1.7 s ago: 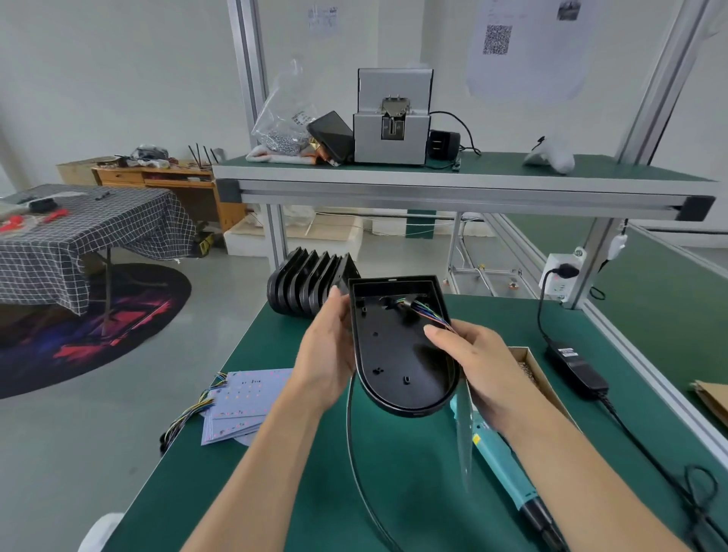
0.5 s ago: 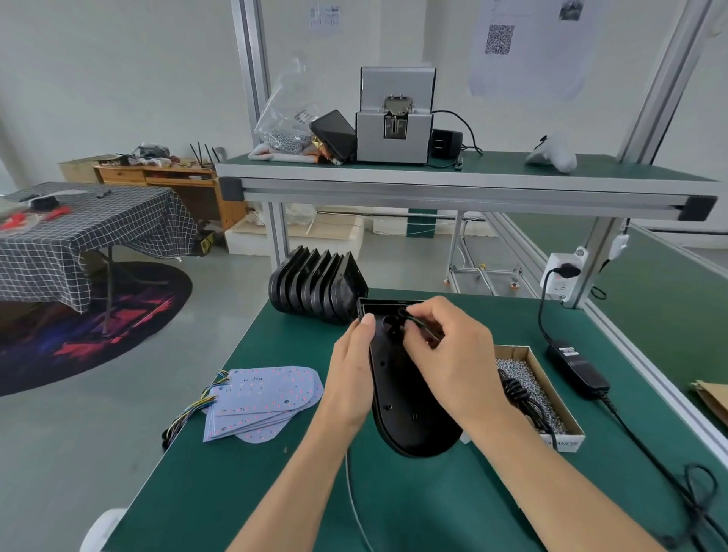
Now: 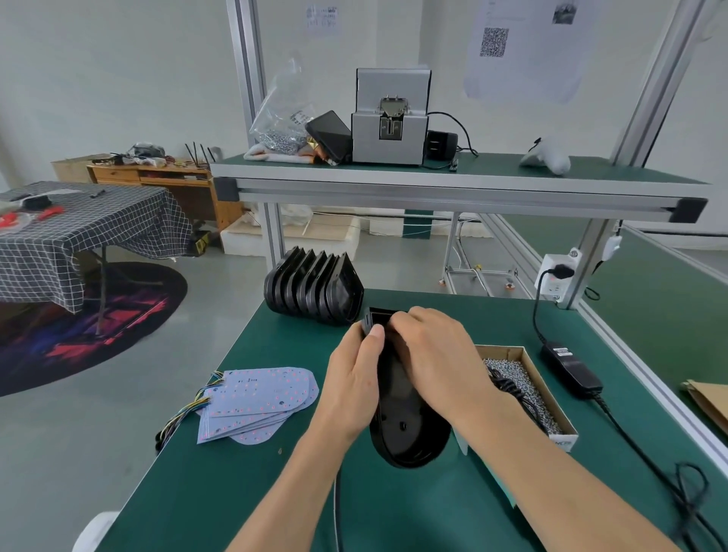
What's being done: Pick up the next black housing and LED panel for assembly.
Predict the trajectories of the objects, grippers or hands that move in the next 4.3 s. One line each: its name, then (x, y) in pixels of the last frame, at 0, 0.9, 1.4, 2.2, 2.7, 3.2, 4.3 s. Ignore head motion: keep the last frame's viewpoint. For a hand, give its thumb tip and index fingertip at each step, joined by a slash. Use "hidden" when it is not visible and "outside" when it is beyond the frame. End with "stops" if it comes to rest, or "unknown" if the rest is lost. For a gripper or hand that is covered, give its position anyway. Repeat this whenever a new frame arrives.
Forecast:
black plastic housing: (403, 393) (400, 394) (400, 388) (409, 409) (397, 399) (392, 403) (407, 405)
white LED panel with cable: (483, 461) (457, 451) (489, 416) (461, 445) (456, 458) (429, 460) (405, 407)
left hand: (379, 324)/(393, 340) (381, 332)/(397, 327) (382, 327)/(391, 343) (352, 320)/(390, 338) (388, 366)/(410, 372) (379, 358)/(408, 380) (401, 368)/(405, 364)
right hand: (392, 335)/(399, 339) (395, 338)/(380, 331) (402, 354)/(400, 324) (442, 350)/(434, 353) (439, 344)/(436, 347) (417, 401)/(412, 391) (410, 357)/(404, 337)

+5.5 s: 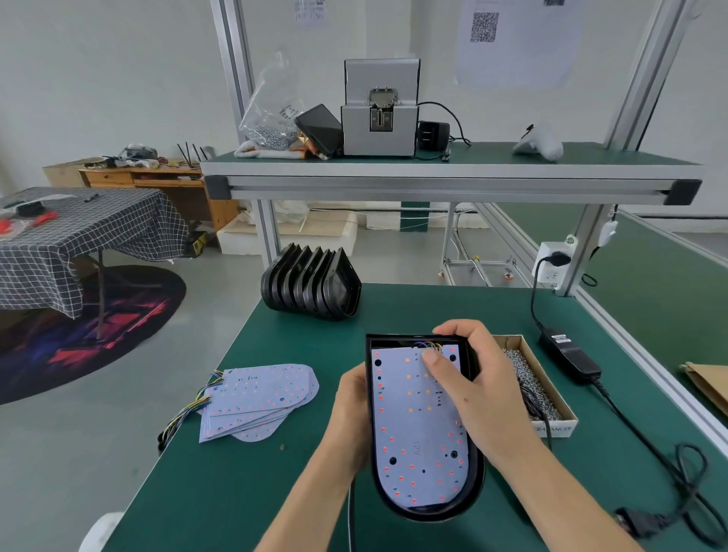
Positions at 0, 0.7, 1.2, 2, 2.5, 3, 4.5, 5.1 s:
black plastic housing: (423, 425) (417, 427) (421, 429) (418, 428) (429, 416) (454, 411) (422, 429) (410, 441)
white LED panel with cable: (419, 426) (415, 427) (418, 428) (417, 428) (423, 417) (449, 414) hidden hidden
left hand: (398, 374)/(400, 406) (398, 364)/(403, 356) (397, 359)/(401, 353) (389, 357)/(395, 355) (397, 344)/(408, 343) (409, 390)/(413, 353) (406, 343)/(397, 374) (409, 353)/(386, 379)
right hand: (427, 352)/(434, 333) (425, 356)/(426, 345) (423, 355)/(428, 344) (420, 352)/(430, 325) (425, 339)/(438, 339) (451, 339)/(452, 342) (417, 344)/(397, 321) (419, 381)/(411, 380)

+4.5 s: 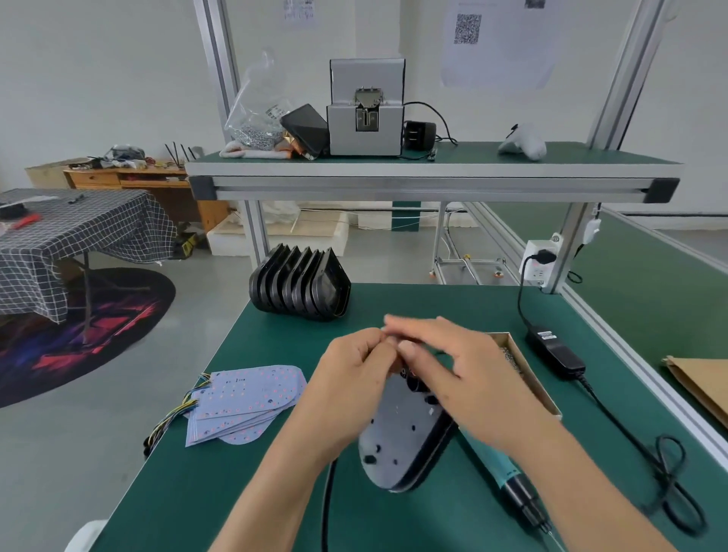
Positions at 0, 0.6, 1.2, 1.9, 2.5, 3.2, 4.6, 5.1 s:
black plastic housing: (407, 427) (397, 439) (405, 443) (405, 444) (413, 444) (441, 452) (438, 449) (427, 448)
left hand: (392, 342)/(383, 373) (396, 352)/(373, 378) (406, 357)/(382, 380) (397, 357)/(384, 383) (406, 360)/(389, 389) (347, 345)/(355, 381) (410, 367)/(415, 336) (399, 378)/(405, 341)
right hand: (403, 343)/(382, 320) (406, 379)/(398, 379) (415, 398)/(435, 424) (401, 398)/(387, 391) (413, 397)/(399, 413) (450, 381)/(422, 362) (452, 355)/(417, 334) (426, 368)/(401, 334)

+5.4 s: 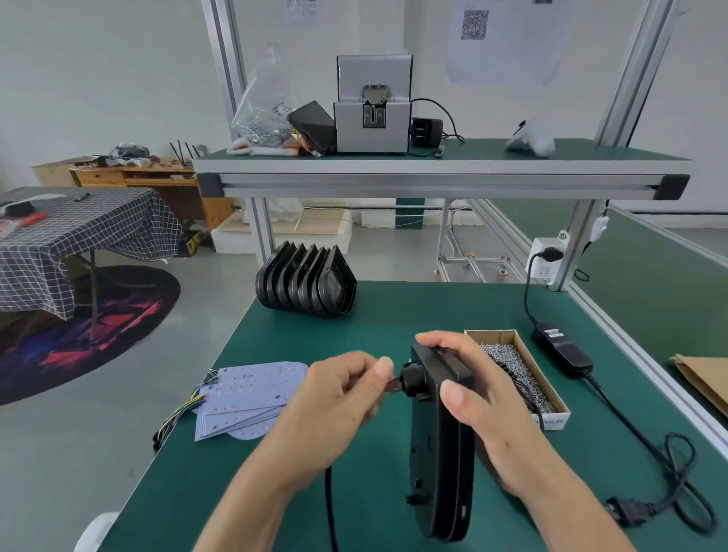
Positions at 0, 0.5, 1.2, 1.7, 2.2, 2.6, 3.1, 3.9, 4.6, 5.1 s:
black plastic housing: (441, 439) (431, 418) (425, 439) (424, 424) (443, 428) (467, 431) (465, 428) (465, 439) (464, 443) (450, 434)
left hand: (390, 364)/(394, 394) (409, 380)/(411, 420) (412, 377)/(412, 412) (416, 373)/(412, 409) (408, 357)/(396, 399) (420, 372)/(427, 365) (433, 383)/(430, 346) (433, 385)/(439, 339) (439, 387)/(442, 363) (409, 360)/(420, 342)
right hand: (437, 386)/(418, 339) (424, 396)/(399, 368) (435, 395)/(420, 389) (428, 398)/(410, 374) (479, 420)/(441, 334) (464, 389)/(438, 322) (460, 386)/(434, 303) (464, 380)/(443, 309) (463, 390)/(447, 313) (432, 394)/(443, 309)

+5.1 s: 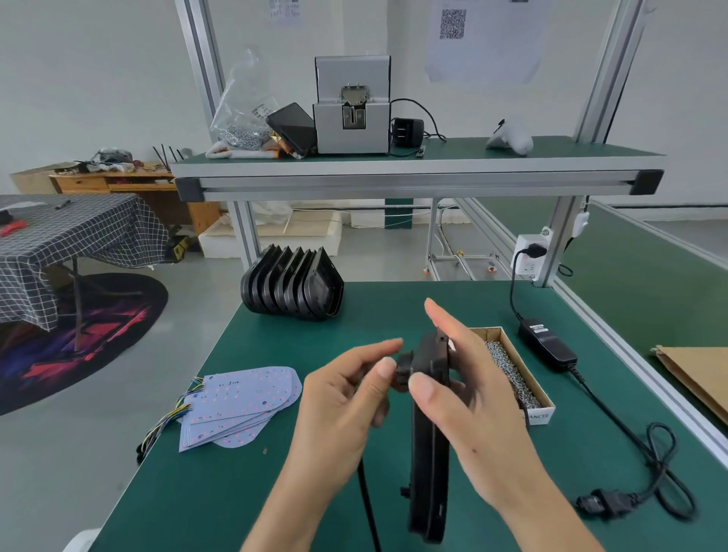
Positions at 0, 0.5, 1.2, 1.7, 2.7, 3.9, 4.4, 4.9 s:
black plastic housing: (430, 435) (428, 443) (419, 397) (404, 366) (416, 417) (397, 418) (398, 418) (401, 411)
white LED panel with cable: hidden hidden (423, 397) (402, 368) (416, 416) (396, 420) (397, 421) (403, 408)
teal electric screwdriver: hidden hidden hidden hidden hidden (465, 415) (501, 389) (615, 395)
left hand: (388, 362)/(401, 343) (389, 375)/(391, 367) (425, 415)/(414, 411) (401, 381)/(397, 360) (398, 400)/(409, 399) (371, 406)/(350, 421) (373, 407)/(351, 423) (379, 366)/(348, 393)
right hand: (411, 395)/(422, 309) (397, 405)/(399, 319) (383, 329)/(425, 292) (420, 385)/(416, 370) (428, 358)/(430, 370) (464, 417)/(483, 416) (497, 395)/(490, 397) (589, 384)/(568, 350)

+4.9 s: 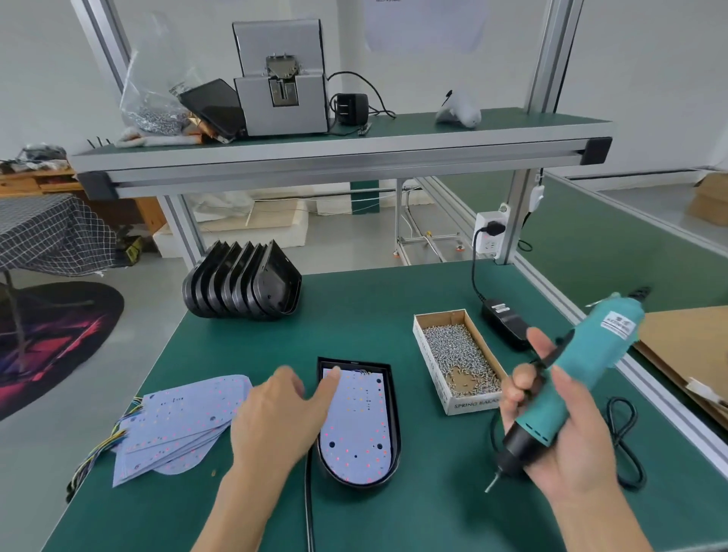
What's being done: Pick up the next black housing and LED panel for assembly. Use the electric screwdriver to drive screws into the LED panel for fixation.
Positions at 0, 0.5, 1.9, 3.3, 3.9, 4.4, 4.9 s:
teal electric screwdriver: (571, 381) (555, 385) (542, 327) (483, 357) (438, 375) (429, 379) (420, 383)
small silver screw: hidden hidden (398, 401) (372, 435) (353, 459) stops
left hand: (331, 368)/(300, 401) (458, 370)/(460, 375) (395, 386)/(404, 413) (323, 411)/(311, 418) (344, 427)/(319, 427) stops
right hand: (546, 369)/(524, 335) (520, 381)/(498, 353) (514, 302)/(508, 293) (448, 339)/(451, 339) (402, 364)/(403, 360) (390, 368)/(388, 366) (379, 375)/(380, 383)

